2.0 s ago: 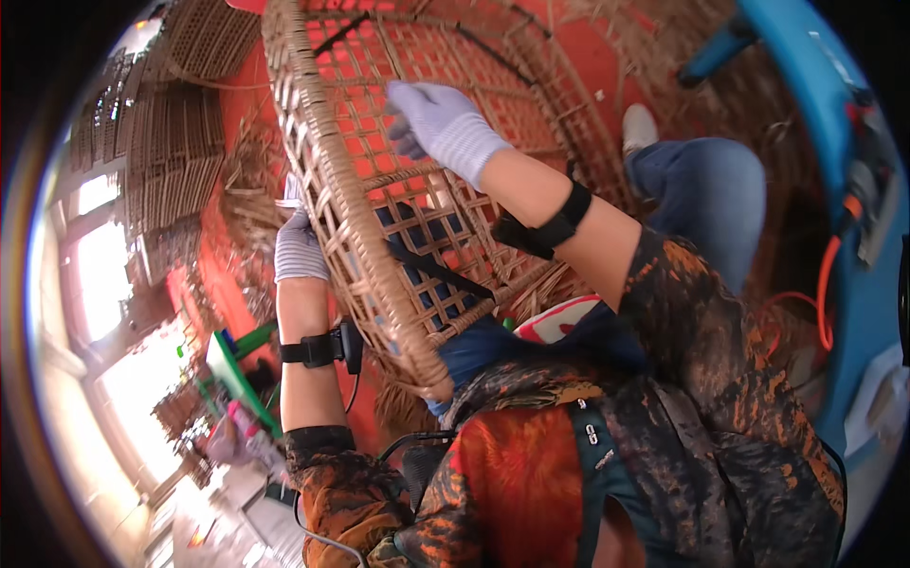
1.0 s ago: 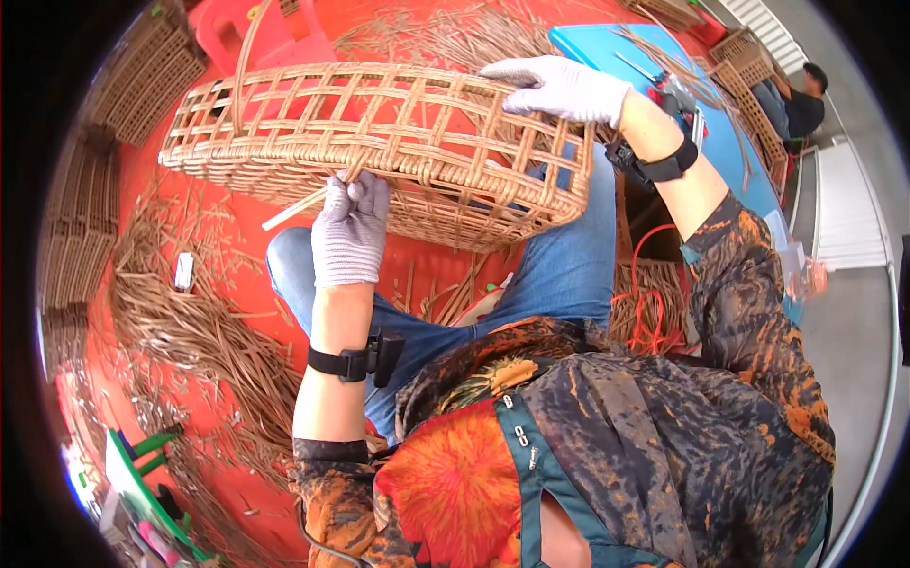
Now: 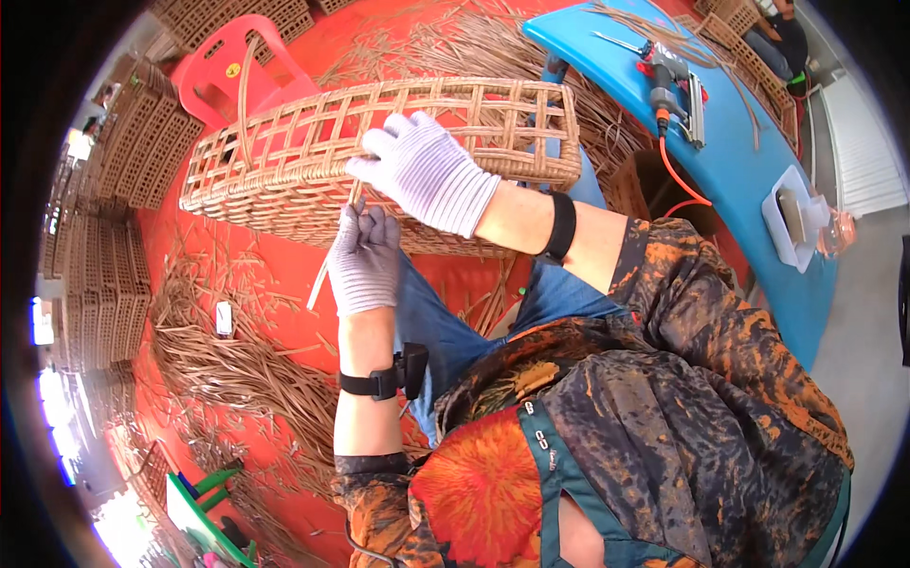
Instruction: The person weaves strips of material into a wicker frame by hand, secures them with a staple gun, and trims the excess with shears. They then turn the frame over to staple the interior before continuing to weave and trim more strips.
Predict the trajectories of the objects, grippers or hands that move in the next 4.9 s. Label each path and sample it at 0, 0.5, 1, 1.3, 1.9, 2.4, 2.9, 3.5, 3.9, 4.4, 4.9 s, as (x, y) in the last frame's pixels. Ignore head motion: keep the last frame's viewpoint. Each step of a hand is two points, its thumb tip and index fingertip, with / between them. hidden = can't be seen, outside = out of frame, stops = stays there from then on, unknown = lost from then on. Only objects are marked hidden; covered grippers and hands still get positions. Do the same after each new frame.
woven wicker basket frame: (377, 159) (373, 171) (378, 163) (381, 147) (414, 152) (382, 163) (381, 173) (374, 170) (378, 173) stops
gray and red staple gun: (673, 88) (673, 88) (673, 88) (673, 88) (679, 76) (700, 70) (695, 17) (380, 78) (377, 88) (366, 86) (337, 100)
tan wicker strip: (336, 244) (382, 278) (370, 256) (392, 241) (408, 240) (343, 228) (374, 255) (356, 212) (368, 198) stops
left hand: (342, 210)/(358, 204) (367, 175)/(383, 184) (342, 195)/(360, 207) (368, 191)/(381, 204) (359, 212)/(367, 231) (317, 208)/(338, 186) (355, 207)/(369, 206) (367, 202)/(380, 200) (383, 207)/(388, 215) stops
right hand: (377, 178)/(359, 163) (385, 173)/(366, 163) (388, 170)/(376, 140) (392, 168)/(385, 144) (662, 86)/(684, 77) (689, 79)/(704, 66) (708, 2)/(712, 20) (454, 102)/(444, 53) (474, 86)/(424, 77) (460, 68)/(423, 65) (395, 51)/(389, 45)

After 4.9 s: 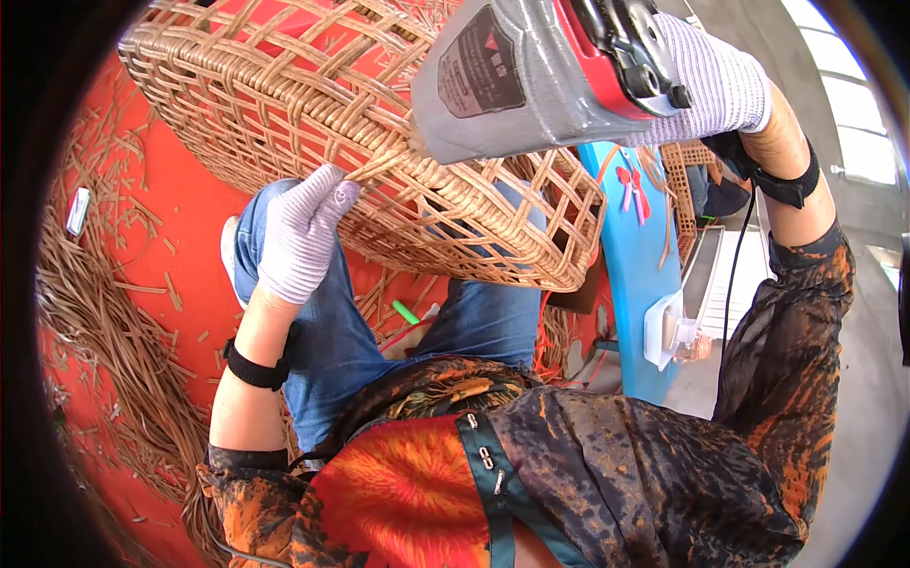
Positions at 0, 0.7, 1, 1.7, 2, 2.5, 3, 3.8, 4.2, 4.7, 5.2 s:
woven wicker basket frame: (363, 139) (356, 137) (358, 128) (380, 131) (355, 125) (358, 136) (339, 127) (305, 209) (286, 241) (288, 260) (296, 239)
gray and red staple gun: (547, 78) (537, 83) (544, 98) (640, 220) (636, 252) (632, 243) (649, 239) (649, 239) (649, 239) (649, 239) hidden
tan wicker strip: (364, 173) (361, 173) (363, 171) (357, 188) (309, 185) (368, 372) stops
tan wicker strip: outside outside outside outside outside outside hidden (122, 251) (155, 401) (86, 407) (139, 433)
left hand: (353, 188)/(343, 194) (351, 186)/(343, 186) (348, 180)/(342, 182) (266, 204)/(263, 230) (224, 206)/(228, 231) (162, 82)/(166, 60) (178, 7)/(184, 16) (63, 230)/(68, 275) unknown
right hand: (624, 98)/(580, 57) (678, 137)/(612, 113) (616, 135)/(589, 109) (632, 238)/(645, 232) (620, 249)/(638, 250) (623, 243)/(636, 243) (522, 129)/(537, 96) (495, 174)/(506, 159) (521, 202)/(519, 177) (437, 203)/(371, 176) (159, 324)/(187, 316)

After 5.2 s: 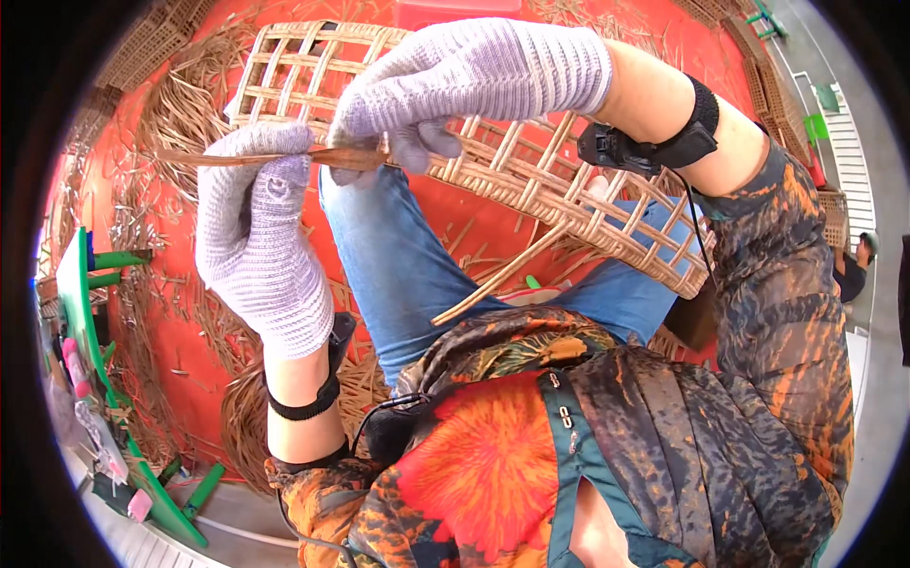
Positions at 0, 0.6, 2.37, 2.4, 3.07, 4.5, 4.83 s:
woven wicker basket frame: (476, 149) (473, 142) (481, 146) (483, 143) (481, 156) (315, 274) (275, 288)
tan wicker strip: (291, 156) (415, 138) (288, 212) (286, 201) (392, 274) hidden hidden
left hand: (291, 154)/(289, 135) (336, 171)/(339, 148) (171, 308)/(192, 319) (168, 297)/(190, 302) (363, 184)/(363, 158) (129, 180)/(136, 185) (99, 198)/(109, 202)
right hand: (347, 129)/(361, 156) (449, 112)/(474, 108) (449, 62)/(449, 36) (454, 75)/(455, 42) (600, 130)/(584, 101) (221, 462)/(225, 356) (264, 258)/(263, 251)

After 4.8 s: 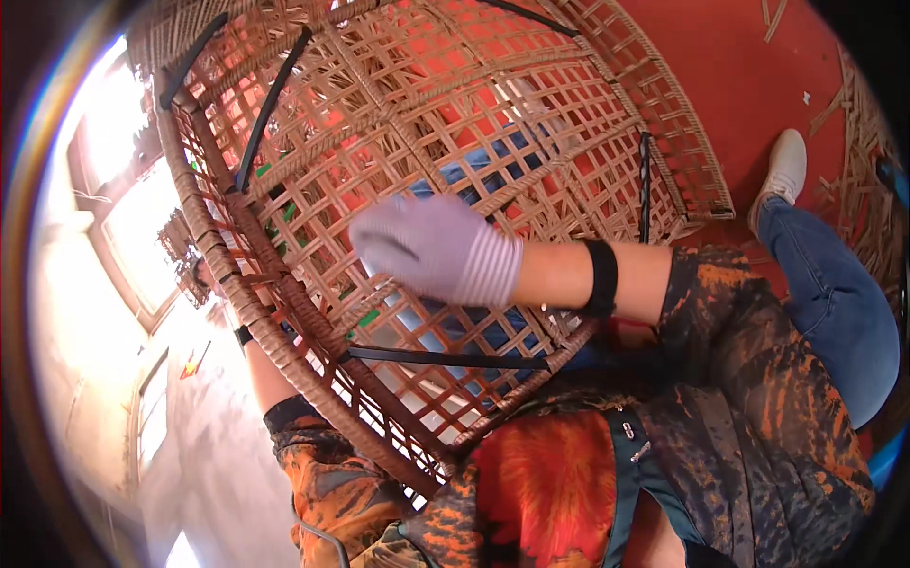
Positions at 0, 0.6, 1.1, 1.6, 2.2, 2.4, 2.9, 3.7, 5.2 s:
woven wicker basket frame: (412, 213) (393, 236) (388, 247) (386, 247) (387, 245) (388, 247) (394, 247) (399, 260) (359, 258)
tan wicker strip: hidden (236, 185) (255, 190) (248, 194) hidden hidden hidden hidden hidden
left hand: (211, 234)/(223, 231) (175, 246)/(188, 240) (160, 248)/(176, 242) (165, 262)/(176, 247) (170, 254)/(181, 242) (172, 249)/(182, 240) (180, 248)/(189, 241) (197, 258)/(204, 253) (194, 254)/(201, 263)
right hand: (362, 264)/(362, 250) (257, 184)/(254, 171) (278, 179)/(270, 175) (271, 181)/(258, 173) (251, 194)/(220, 203) (256, 198)/(235, 210) (260, 194)/(226, 202) (274, 206)/(242, 208) (202, 180)/(217, 162)

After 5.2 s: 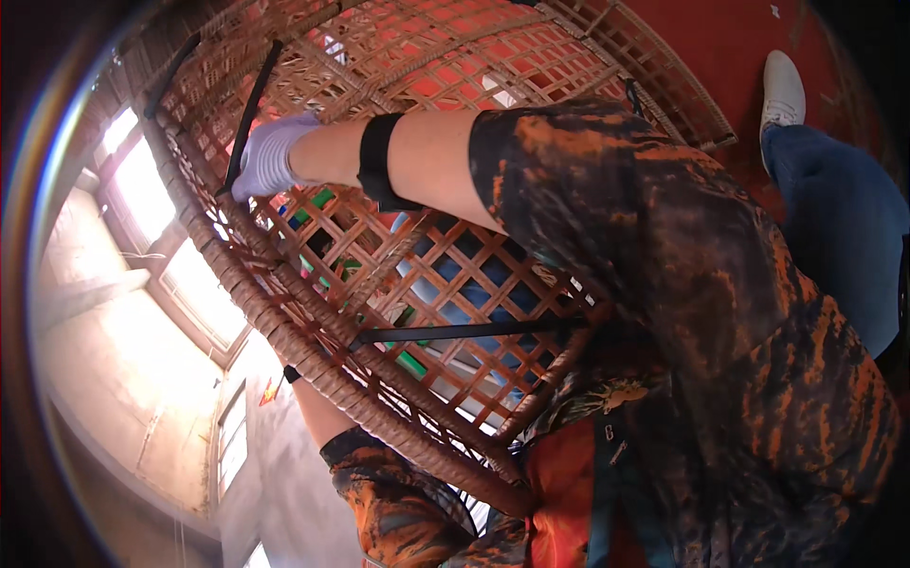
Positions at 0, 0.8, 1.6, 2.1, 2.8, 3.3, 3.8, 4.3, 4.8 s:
woven wicker basket frame: (398, 234) outside (500, 29) (513, 22) outside outside outside (481, 2) (467, 11)
gray and red staple gun: hidden hidden hidden hidden hidden hidden hidden (183, 170) (194, 139)
tan wicker strip: hidden hidden (342, 106) (375, 90) hidden hidden (383, 62) (407, 20) (413, 21)
left hand: (248, 247)/(255, 254) (257, 26)/(264, 20) (349, 93)/(351, 62) (376, 73)/(368, 49) (352, 81)/(361, 78) (379, 56)/(371, 50) (388, 52)/(386, 26) (404, 49)/(403, 20) (412, 52)/(408, 21)
right hand: (244, 187)/(256, 170) outside outside unknown

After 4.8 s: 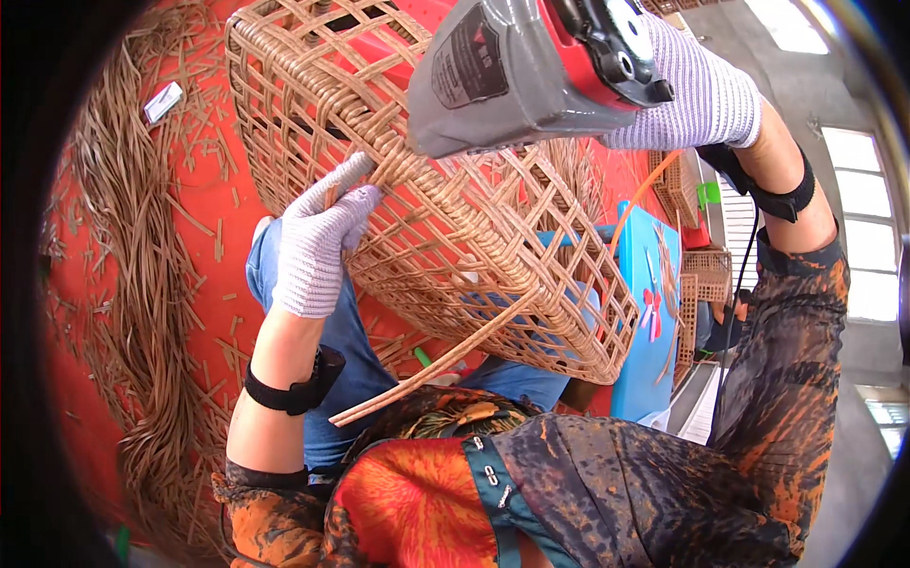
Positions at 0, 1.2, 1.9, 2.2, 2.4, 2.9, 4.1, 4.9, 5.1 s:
woven wicker basket frame: (434, 206) (429, 209) (437, 205) (436, 200) (447, 209) (404, 206) (529, 268) stops
gray and red staple gun: (533, 74) (509, 72) (587, 110) (730, 222) (706, 293) (648, 366) (679, 420) stops
pink-handled shears: (651, 312) (651, 312) (651, 312) (651, 312) (651, 312) (651, 312) (468, 352) (433, 305) (436, 298)
tan wicker strip: (434, 366) (434, 366) (434, 366) (434, 366) (434, 366) (434, 366) (434, 366) (383, 367) (420, 378)
tan wicker strip: (387, 170) (384, 171) (379, 173) hidden hidden hidden (554, 356) stops
left hand: (369, 192)/(366, 162) (363, 195)/(363, 163) (364, 189)/(364, 157) (347, 178)/(340, 149) (342, 173)/(333, 145) (293, 170)/(291, 154) (590, 443)/(572, 396) (474, 274)/(455, 279) (521, 261)/(499, 286)
right hand: (582, 120)/(564, 73) (619, 149)/(544, 82) (593, 145)/(576, 123) (672, 221)/(664, 193) (681, 287)/(685, 276) (640, 367)/(639, 366) (603, 409)/(619, 385) (483, 375)/(460, 327) (495, 367)/(460, 335)

